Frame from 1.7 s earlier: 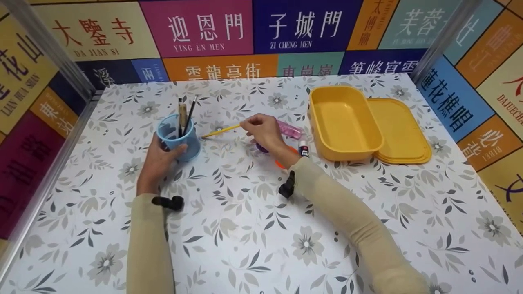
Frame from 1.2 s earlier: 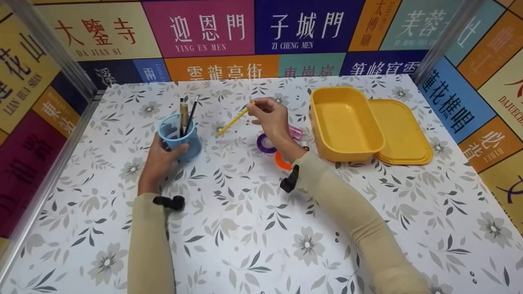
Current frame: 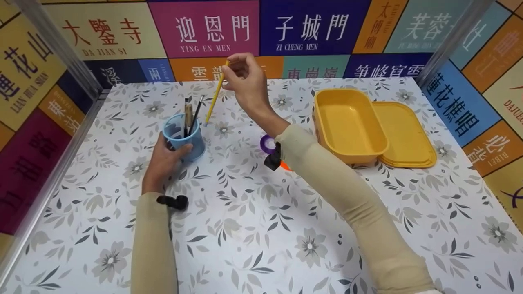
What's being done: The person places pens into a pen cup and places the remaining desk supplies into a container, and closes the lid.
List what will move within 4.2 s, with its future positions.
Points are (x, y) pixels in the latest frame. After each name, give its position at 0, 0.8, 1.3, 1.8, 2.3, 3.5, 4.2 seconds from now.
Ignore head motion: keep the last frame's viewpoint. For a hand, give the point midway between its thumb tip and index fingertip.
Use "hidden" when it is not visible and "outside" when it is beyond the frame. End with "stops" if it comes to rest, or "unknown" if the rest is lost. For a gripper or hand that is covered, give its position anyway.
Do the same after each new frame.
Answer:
yellow pencil: (217, 92) (194, 105) (194, 116) (193, 125) stops
right hand: (230, 62) (204, 78) (203, 92) (200, 104) (208, 103) (280, 102) (359, 95)

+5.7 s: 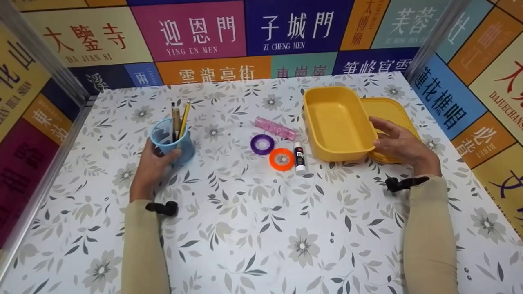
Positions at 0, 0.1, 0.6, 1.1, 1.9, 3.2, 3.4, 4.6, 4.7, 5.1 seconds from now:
left hand: (176, 135) (176, 136) (175, 136) (159, 127) (159, 106) (247, 118) (255, 116) (273, 117) stops

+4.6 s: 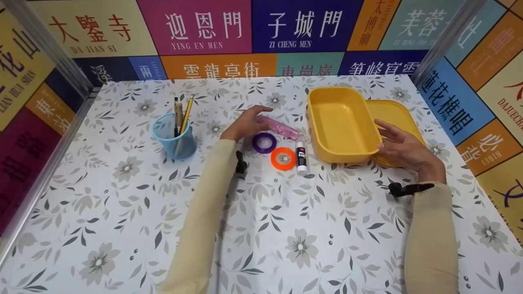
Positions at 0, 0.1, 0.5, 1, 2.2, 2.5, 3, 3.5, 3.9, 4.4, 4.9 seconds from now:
pink ruler: (278, 127) (278, 127) (278, 127) (279, 127) (288, 118) (298, 114) (320, 126) (333, 127) (341, 133) (349, 139) (352, 141)
left hand: (277, 115) (277, 116) (275, 117) (274, 119) (279, 108) (285, 105) (307, 116) (324, 119) (335, 122) (348, 130) (354, 133)

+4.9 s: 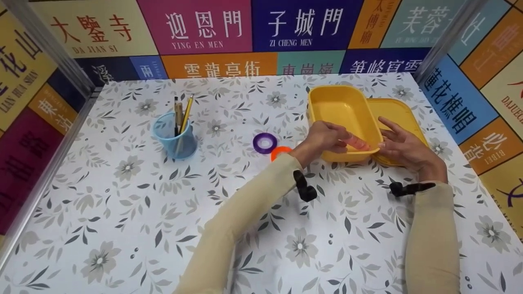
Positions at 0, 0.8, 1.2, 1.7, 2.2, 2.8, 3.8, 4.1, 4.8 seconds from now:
pink ruler: (351, 140) (347, 146) (342, 123) stops
purple tape roll: (265, 143) (265, 143) (265, 143) (265, 143) (265, 143) (266, 142) (265, 144) (265, 143) (292, 133)
left hand: (354, 132) (349, 130) (329, 128) (287, 128) (266, 128) (270, 131) (266, 134) (265, 131) (290, 122)

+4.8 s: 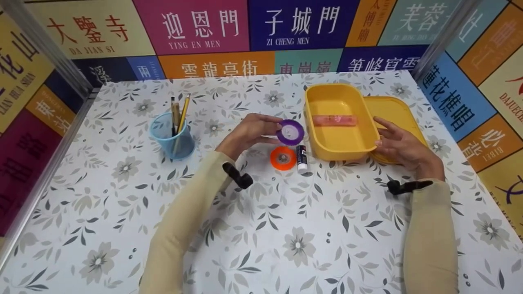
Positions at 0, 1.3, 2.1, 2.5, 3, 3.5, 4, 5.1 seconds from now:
purple tape roll: (289, 132) (342, 128) (352, 136) (359, 140) (349, 145) stops
left hand: (288, 121) (338, 118) (349, 127) (351, 131) (354, 123) (336, 128) (305, 132) (284, 143)

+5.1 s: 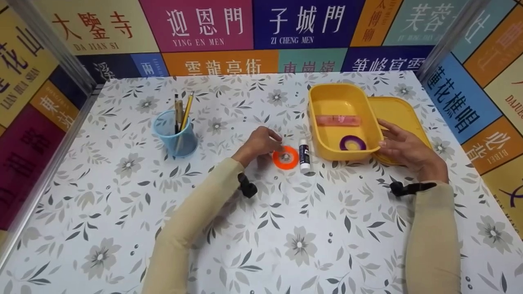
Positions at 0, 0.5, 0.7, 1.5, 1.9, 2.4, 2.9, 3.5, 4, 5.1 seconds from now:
orange tape roll: (285, 158) (285, 157) (284, 156) (282, 152) (288, 144) (311, 138) (325, 131) (332, 129) (335, 133) (329, 135)
left hand: (287, 142) (289, 147) (288, 148) (281, 139) (287, 131) (309, 124) (323, 118) (332, 117) (337, 118) (328, 111)

